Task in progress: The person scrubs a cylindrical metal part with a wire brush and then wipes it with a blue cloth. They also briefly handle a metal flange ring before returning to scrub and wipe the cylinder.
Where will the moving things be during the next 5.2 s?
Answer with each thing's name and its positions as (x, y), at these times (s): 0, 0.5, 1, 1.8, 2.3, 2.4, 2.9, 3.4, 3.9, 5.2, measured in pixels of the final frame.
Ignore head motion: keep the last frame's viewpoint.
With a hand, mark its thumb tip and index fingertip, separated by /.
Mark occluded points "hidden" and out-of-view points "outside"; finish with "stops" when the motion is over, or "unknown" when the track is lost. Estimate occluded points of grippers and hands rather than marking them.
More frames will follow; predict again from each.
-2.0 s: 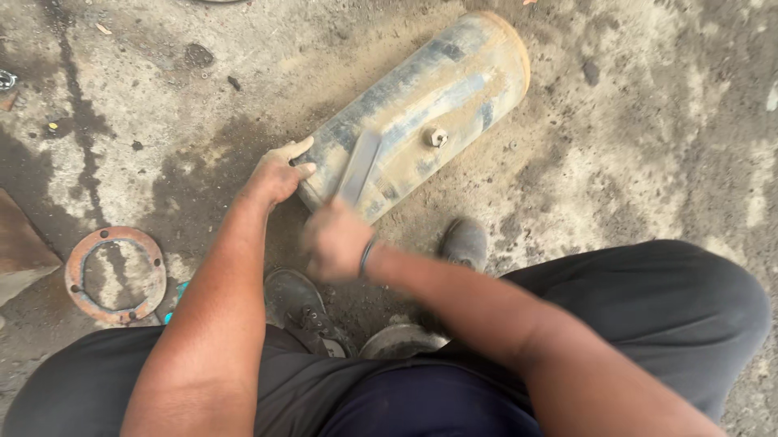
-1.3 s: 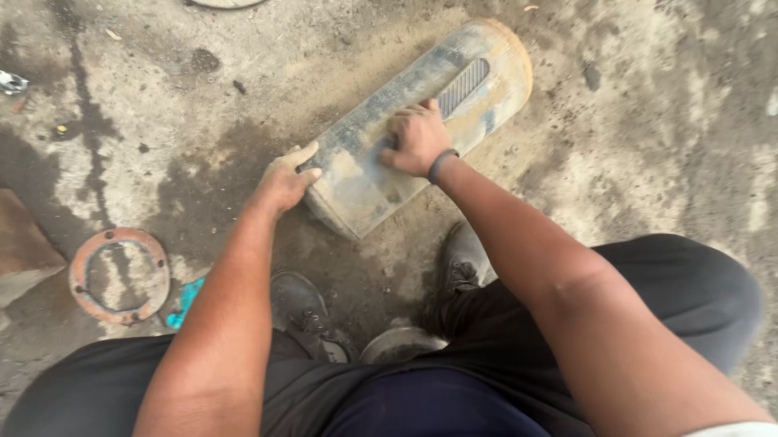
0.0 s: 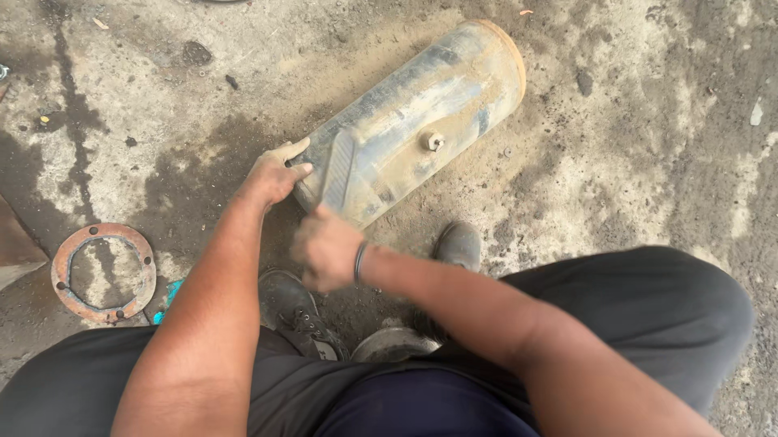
gray wire brush: (334, 189) (353, 162) (387, 136) (414, 116) (394, 127) (452, 89) (428, 101) (398, 124) (380, 137) (452, 86)
right hand: (315, 253)/(316, 243) (328, 226)/(322, 214) (344, 215)/(348, 200) (355, 175)/(368, 179) (340, 200)/(358, 186) (375, 146)/(392, 141) (356, 167)/(370, 163) (350, 198)/(351, 187) (338, 203)/(346, 200) (361, 160)/(382, 147)

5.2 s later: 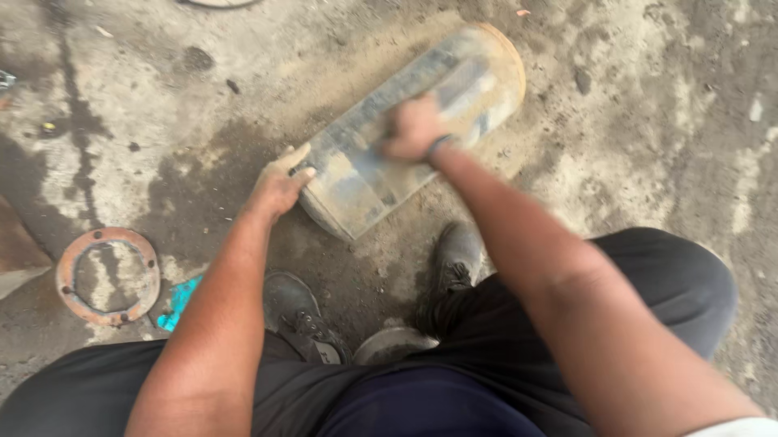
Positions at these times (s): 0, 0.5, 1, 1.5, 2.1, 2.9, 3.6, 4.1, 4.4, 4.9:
dusty cylindrical metal tank: (413, 129) (413, 129) (413, 129) (413, 129) (413, 129) (413, 129) (413, 129) (404, 140) (395, 135) (350, 51)
gray wire brush: (446, 95) (454, 96) (445, 93) (431, 96) (443, 86) (408, 102) (451, 85) (555, 46) (547, 104) (512, 105)
left hand: (312, 174)/(306, 146) (311, 178)/(305, 151) (311, 177)/(304, 151) (310, 173)/(303, 148) (307, 172)/(300, 148) (315, 166)/(305, 151) (336, 176)/(299, 147) (369, 204)/(329, 161) (344, 195)/(296, 155) (309, 121)/(251, 49)
right hand: (359, 168)/(379, 155) (370, 157)/(391, 153) (377, 167)/(395, 162) (374, 174)/(386, 162) (375, 152)/(387, 143) (420, 61)/(431, 68) (486, 44)/(473, 52) (541, 64)/(538, 66) (531, 99)/(530, 105) (501, 112)/(502, 115)

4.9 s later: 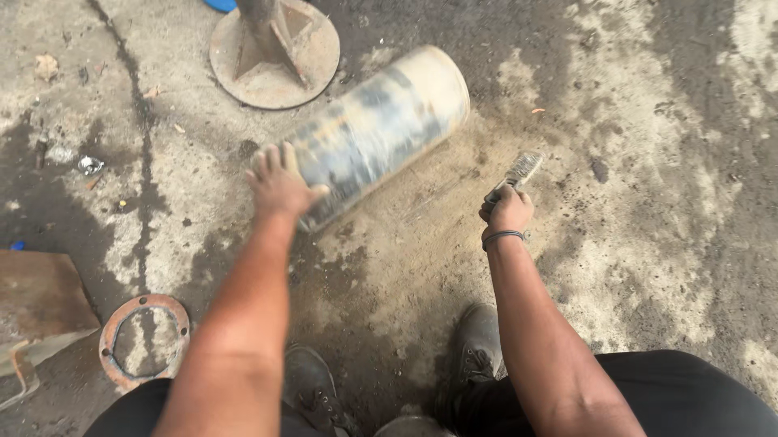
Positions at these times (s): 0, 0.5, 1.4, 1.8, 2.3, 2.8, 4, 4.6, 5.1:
dusty cylindrical metal tank: (367, 138) (358, 133) (387, 170) (365, 164) (356, 163) (326, 177) stops
gray wire brush: (512, 181) (483, 183) (461, 230) (442, 251) (425, 268) stops
left hand: (329, 196)/(285, 141) (320, 218)/(285, 163) (328, 234)/(310, 195) (309, 237)/(268, 191) (306, 241)/(261, 195) (300, 240)/(255, 195) stops
right hand: (503, 187)/(504, 189) (468, 192)/(471, 195) (450, 234)/(466, 228) (428, 274)/(446, 251) (341, 245)/(356, 229) (345, 286)/(349, 272) (329, 236)/(354, 217) (363, 291)/(369, 293) (390, 280)/(389, 275)

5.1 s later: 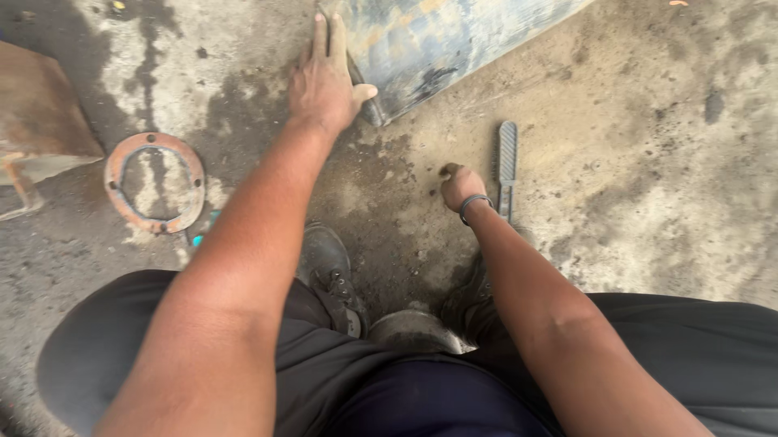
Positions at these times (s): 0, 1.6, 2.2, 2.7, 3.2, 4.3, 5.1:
turquoise blue cloth: (204, 231) (517, 133) (567, 136) (589, 136) stops
rusty metal flange ring: (154, 182) (168, 171) (294, 177) (516, 170) (419, 167) (328, 163) (278, 143)
left hand: (372, 94)/(329, 12) (256, 175)/(211, 173) (293, 118)/(294, 148) (477, 159)/(472, 160) (383, 157)/(379, 160) (315, 131)/(309, 141) (263, 121)/(265, 125)
right hand: (448, 177)/(446, 172) (519, 127)/(519, 124) (566, 135)/(566, 145) (505, 147)/(511, 145) (492, 143)/(499, 142) (488, 118)/(490, 123) (470, 125)/(475, 124)

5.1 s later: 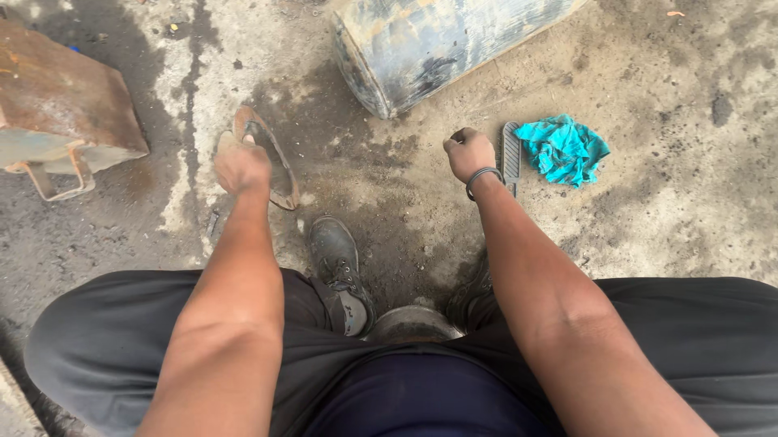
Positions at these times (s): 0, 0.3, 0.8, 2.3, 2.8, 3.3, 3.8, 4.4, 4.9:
turquoise blue cloth: (562, 151) (562, 151) (562, 151) (558, 145) (582, 130) (458, 21) (462, 159) (476, 99) (440, 139)
rusty metal flange ring: (266, 158) (410, 215) (328, 173) (269, 177) (302, 180) stops
left hand: (257, 140)/(259, 143) (400, 185)/(396, 185) (322, 147)/(320, 150) (243, 174)/(228, 192) (455, 140)/(432, 90) outside (430, 138)/(425, 115) (400, 118)/(408, 27) (401, 113)/(403, 29)
right hand: (450, 143)/(456, 143) (467, 150)/(471, 152) (467, 138)/(470, 142) (538, 158)/(555, 163) (546, 71)/(538, 73) (469, 68)/(453, 83) (464, 149)/(458, 156) (457, 95)/(468, 87) (460, 113)/(480, 108)

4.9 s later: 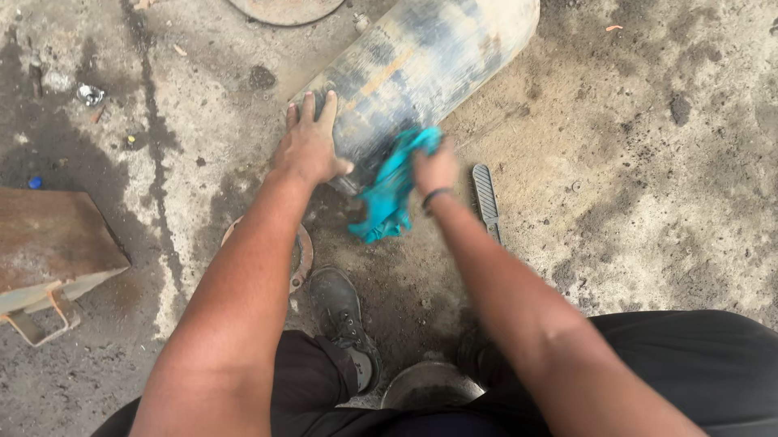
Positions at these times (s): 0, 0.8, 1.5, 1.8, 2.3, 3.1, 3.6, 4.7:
dusty cylindrical metal tank: (416, 75) (416, 75) (416, 75) (418, 61) (446, 113) (460, 102) (469, 102) (467, 111)
turquoise blue cloth: (395, 182) (413, 168) (404, 175) (357, 224) (520, 72) (517, 96) (445, 157) (397, 161)
left hand: (346, 170)/(328, 91) (351, 162)/(331, 88) (353, 161)/(333, 88) (359, 164)/(339, 93) (405, 217)/(394, 161) (407, 217)/(368, 138) (400, 223)/(364, 133) (389, 155)/(351, 130)
right hand: (415, 148)/(435, 137) (427, 137)/(440, 128) (426, 138)/(428, 144) (364, 205)/(368, 205) (544, 37)/(545, 40) (512, 102)/(516, 99) (443, 170)/(441, 156) (367, 228)/(368, 205)

